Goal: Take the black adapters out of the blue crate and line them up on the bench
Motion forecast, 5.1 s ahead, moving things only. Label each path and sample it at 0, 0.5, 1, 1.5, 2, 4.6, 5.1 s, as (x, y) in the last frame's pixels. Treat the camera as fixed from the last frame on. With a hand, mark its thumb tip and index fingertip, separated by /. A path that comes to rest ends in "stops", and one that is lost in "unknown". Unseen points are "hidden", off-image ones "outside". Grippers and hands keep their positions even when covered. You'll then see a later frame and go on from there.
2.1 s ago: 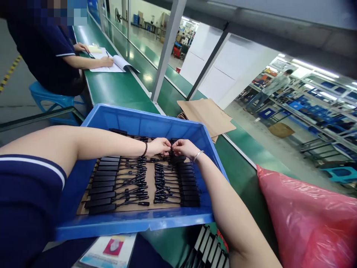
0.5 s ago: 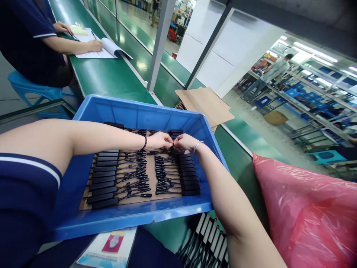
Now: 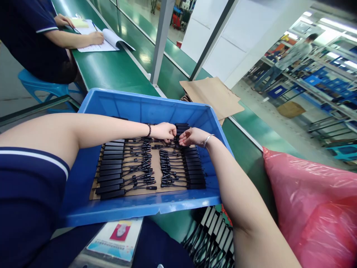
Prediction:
left hand: (173, 139)/(176, 138) (160, 154)/(163, 151) (180, 141)/(178, 138) (178, 141)/(176, 140) (180, 143)/(178, 140) (176, 139)/(175, 137) (181, 146)/(178, 141)

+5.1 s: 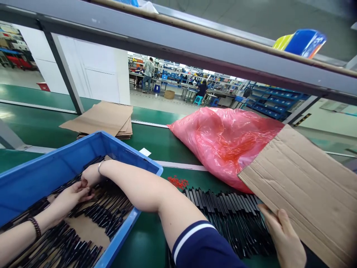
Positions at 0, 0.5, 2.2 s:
black adapter with short cable: (91, 188) (91, 189) (91, 196)
left hand: (96, 187)/(93, 183) (93, 185)/(92, 184) (95, 196)/(92, 193)

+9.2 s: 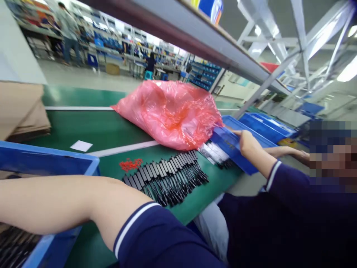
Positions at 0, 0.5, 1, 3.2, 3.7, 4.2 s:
black adapter with short cable: hidden hidden outside hidden (5, 220) (7, 219)

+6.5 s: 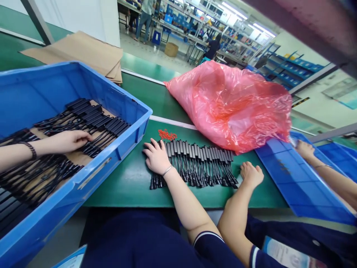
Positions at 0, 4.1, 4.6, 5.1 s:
right hand: (147, 158)/(142, 152) (146, 160)/(144, 154) (149, 156)/(146, 145) (148, 158)/(147, 145)

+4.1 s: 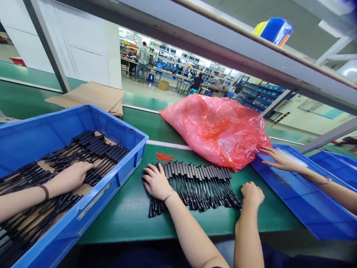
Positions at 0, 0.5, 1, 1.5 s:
right hand: (145, 183)/(143, 178) (148, 179)/(145, 168) stops

